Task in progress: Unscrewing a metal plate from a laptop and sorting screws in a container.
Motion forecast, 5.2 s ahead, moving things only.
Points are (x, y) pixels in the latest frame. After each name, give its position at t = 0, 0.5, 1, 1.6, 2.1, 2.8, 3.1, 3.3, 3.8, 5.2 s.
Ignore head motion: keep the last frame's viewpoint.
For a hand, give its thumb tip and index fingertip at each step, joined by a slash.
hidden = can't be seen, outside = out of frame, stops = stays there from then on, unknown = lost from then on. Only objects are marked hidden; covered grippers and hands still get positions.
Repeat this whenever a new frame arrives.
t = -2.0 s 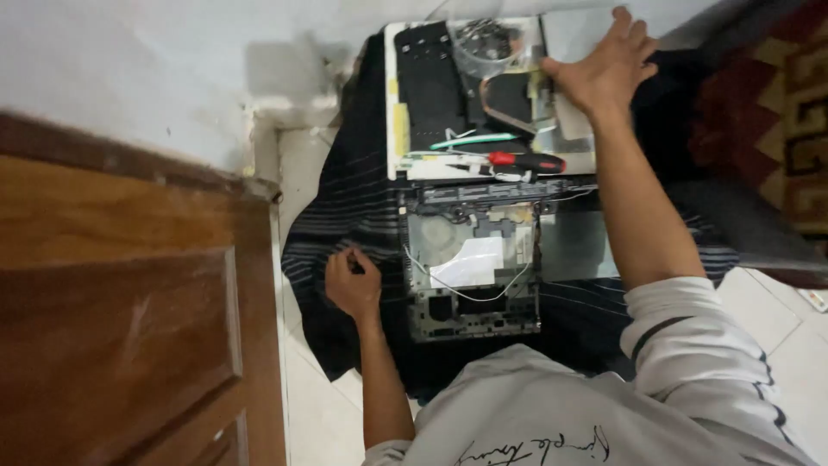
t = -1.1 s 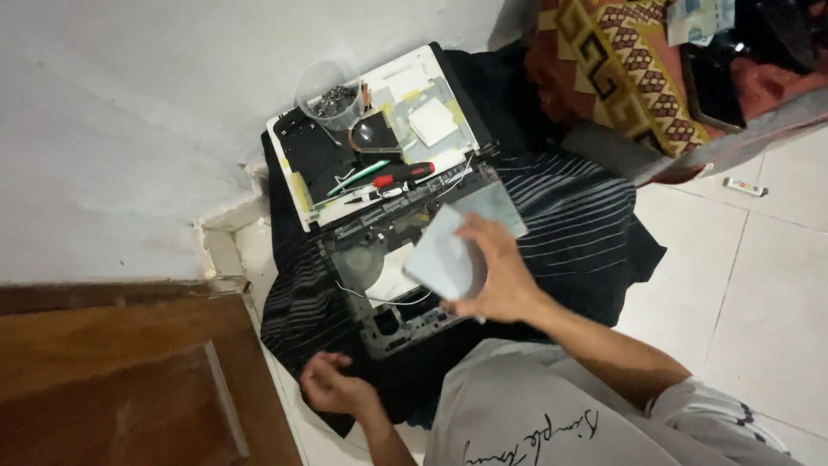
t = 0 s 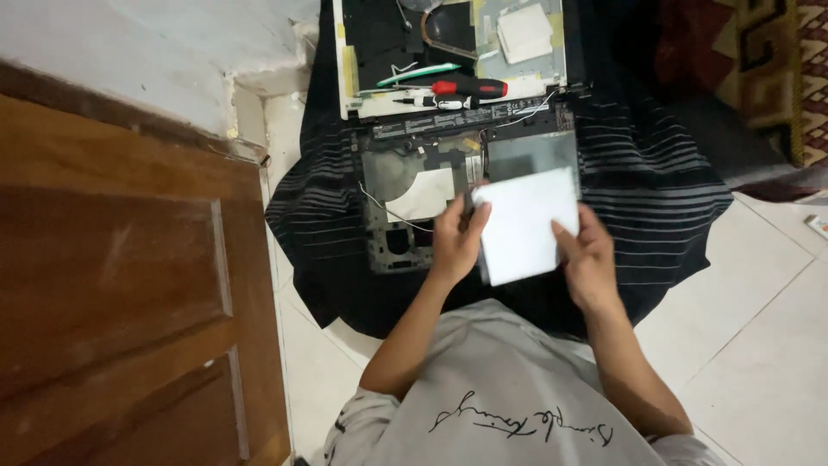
silver metal optical drive: (528, 225) (545, 156) (542, 149) (541, 154) (541, 156) (541, 156) (540, 156) (540, 156) (545, 164) (500, 320)
left hand: (486, 208)/(490, 195) (519, 174)/(492, 146) (530, 161)/(498, 125) (495, 189)/(495, 165) (502, 206)/(500, 183) (502, 207)/(498, 182) (503, 207)/(497, 184) (502, 207)/(497, 183) (517, 209)/(494, 169) (480, 335)/(521, 301)
right hand: (560, 222)/(560, 201) (566, 167)/(599, 137) (558, 165)/(588, 132) (583, 172)/(595, 142) (578, 188)/(590, 146) (587, 177)/(588, 143) (587, 175)/(588, 143) (587, 175)/(588, 143) (588, 187)/(598, 157) (512, 306)/(517, 272)

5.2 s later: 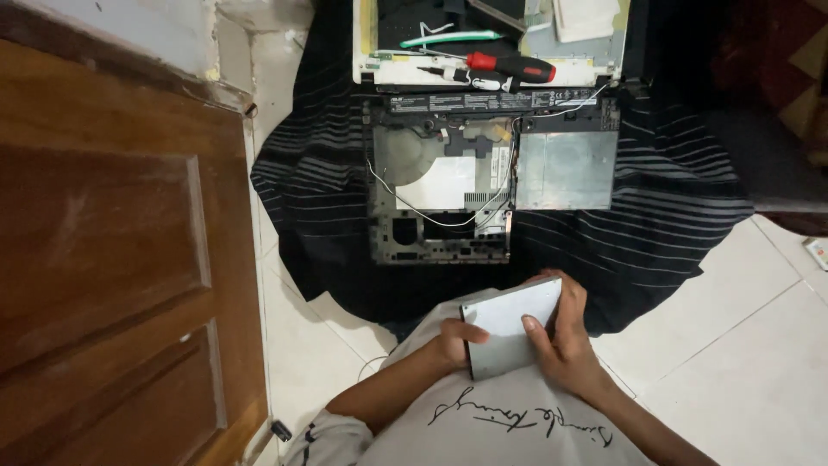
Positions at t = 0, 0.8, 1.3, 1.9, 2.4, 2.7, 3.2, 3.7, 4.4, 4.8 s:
silver metal optical drive: (511, 328) (438, 307) (429, 308) (383, 245) (435, 270) (456, 282) (468, 299) (463, 305) (462, 313) (462, 312)
black and white screwdriver: (476, 79) (476, 79) (489, 79) (531, 179) (554, 262) (562, 267) (581, 275) (567, 276) (566, 281) (558, 280)
left hand: (487, 338)/(530, 304) (404, 307)/(462, 245) (399, 307)/(453, 254) (395, 288)/(385, 189) (459, 321)/(440, 214) (474, 331)/(466, 223) (480, 344)/(471, 240) (476, 353)/(463, 247) (473, 363)/(460, 256) (478, 365)/(460, 254)
right hand: (529, 319)/(538, 281) (535, 176)/(536, 140) (483, 100)/(483, 63) (531, 200)/(533, 178) (539, 269)/(548, 243) (548, 272)/(555, 248) (577, 275)/(573, 256) (552, 281)/(563, 264) (566, 284)/(582, 290) (535, 286)/(568, 279)

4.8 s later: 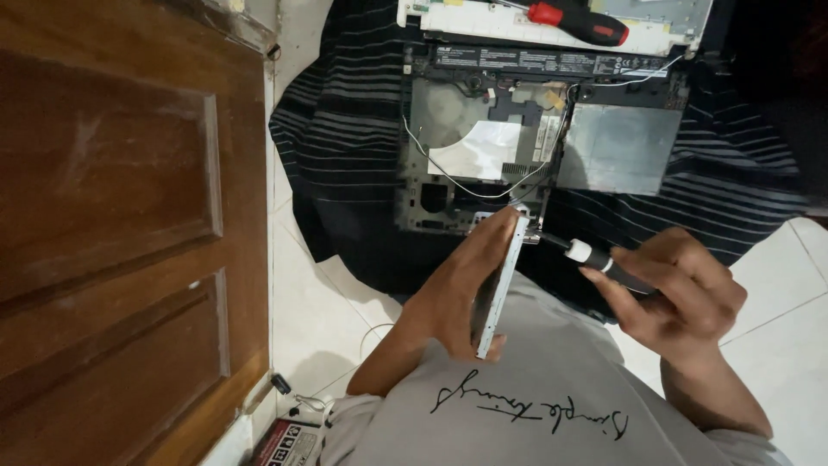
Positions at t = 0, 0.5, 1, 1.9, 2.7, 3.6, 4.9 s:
silver metal optical drive: (502, 286) (505, 287) (501, 282) (538, 216) (533, 222) (529, 200) (469, 219)
black and white screwdriver: (605, 263) (612, 264) (610, 260) (589, 261) (605, 281) (616, 300) (602, 243)
left hand: (510, 342)/(509, 223) (512, 345)/(509, 227) (507, 340)/(508, 229) (475, 222)/(570, 147) (503, 250)/(563, 156) (552, 284)/(536, 155) (400, 256)/(498, 140)
right hand: (583, 267)/(622, 262) (589, 270)/(619, 250) (593, 265)/(607, 252) (571, 262)/(604, 249) (605, 269)/(601, 281) (603, 305)/(624, 280) (592, 246)/(610, 234)

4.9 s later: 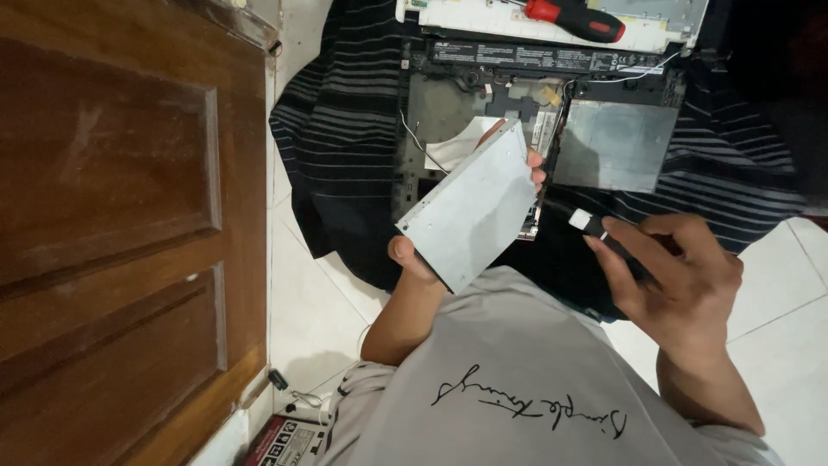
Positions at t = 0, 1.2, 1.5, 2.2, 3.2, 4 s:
silver metal optical drive: (471, 207) (487, 217) (483, 217) (448, 211) (482, 218) (643, 156)
black and white screwdriver: (603, 233) (586, 232) (579, 226) (667, 160) outside outside
left hand: (401, 241)/(501, 130) (448, 268)/(511, 150) (447, 266)/(509, 149) (447, 252)/(487, 175) (428, 163)/(477, 191) (578, 202)/(572, 172)
right hand: (593, 238)/(611, 226) (586, 238)/(583, 231) (577, 231)/(581, 220) (643, 157)/(655, 151) (530, 206)/(524, 188) (690, 149)/(697, 131)

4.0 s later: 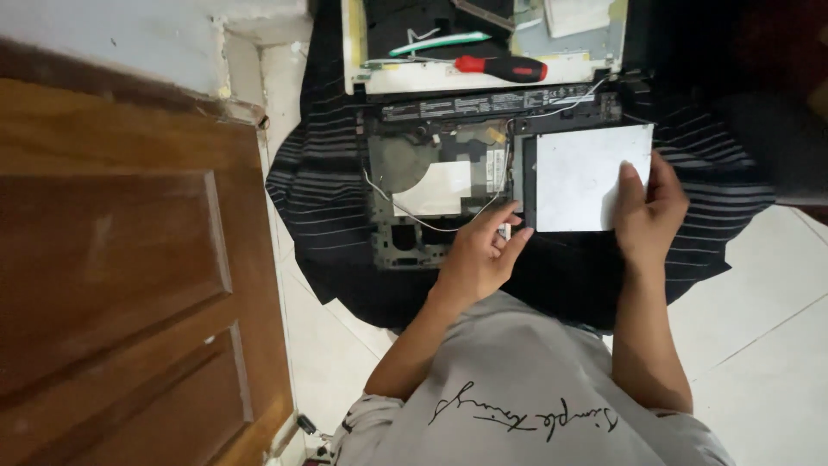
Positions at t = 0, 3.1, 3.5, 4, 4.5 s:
silver metal optical drive: (590, 179) (501, 259) (494, 257) (504, 265) (591, 192)
left hand: (526, 235)/(521, 206) (459, 250)/(447, 216) (461, 255)/(451, 228) (483, 261)/(461, 219) (421, 241)/(412, 209)

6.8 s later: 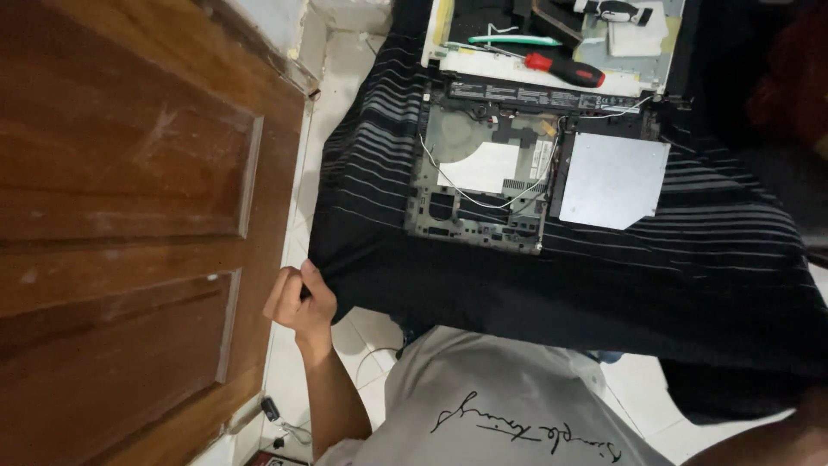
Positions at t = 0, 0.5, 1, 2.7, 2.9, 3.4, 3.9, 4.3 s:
red and black screwdriver: (559, 67) (559, 67) (559, 67) (559, 67) (549, 74) (573, 68) (677, 128) (751, 171)
black striped cloth: (550, 220) (551, 212) (548, 220) (530, 207) stops
left hand: (299, 261)/(312, 304) (302, 256)/(315, 296) (355, 254)/(353, 260) (367, 166)/(347, 161) (359, 165)/(344, 163) (351, 164)/(345, 163) (353, 168)/(344, 167) (355, 172)/(343, 168)

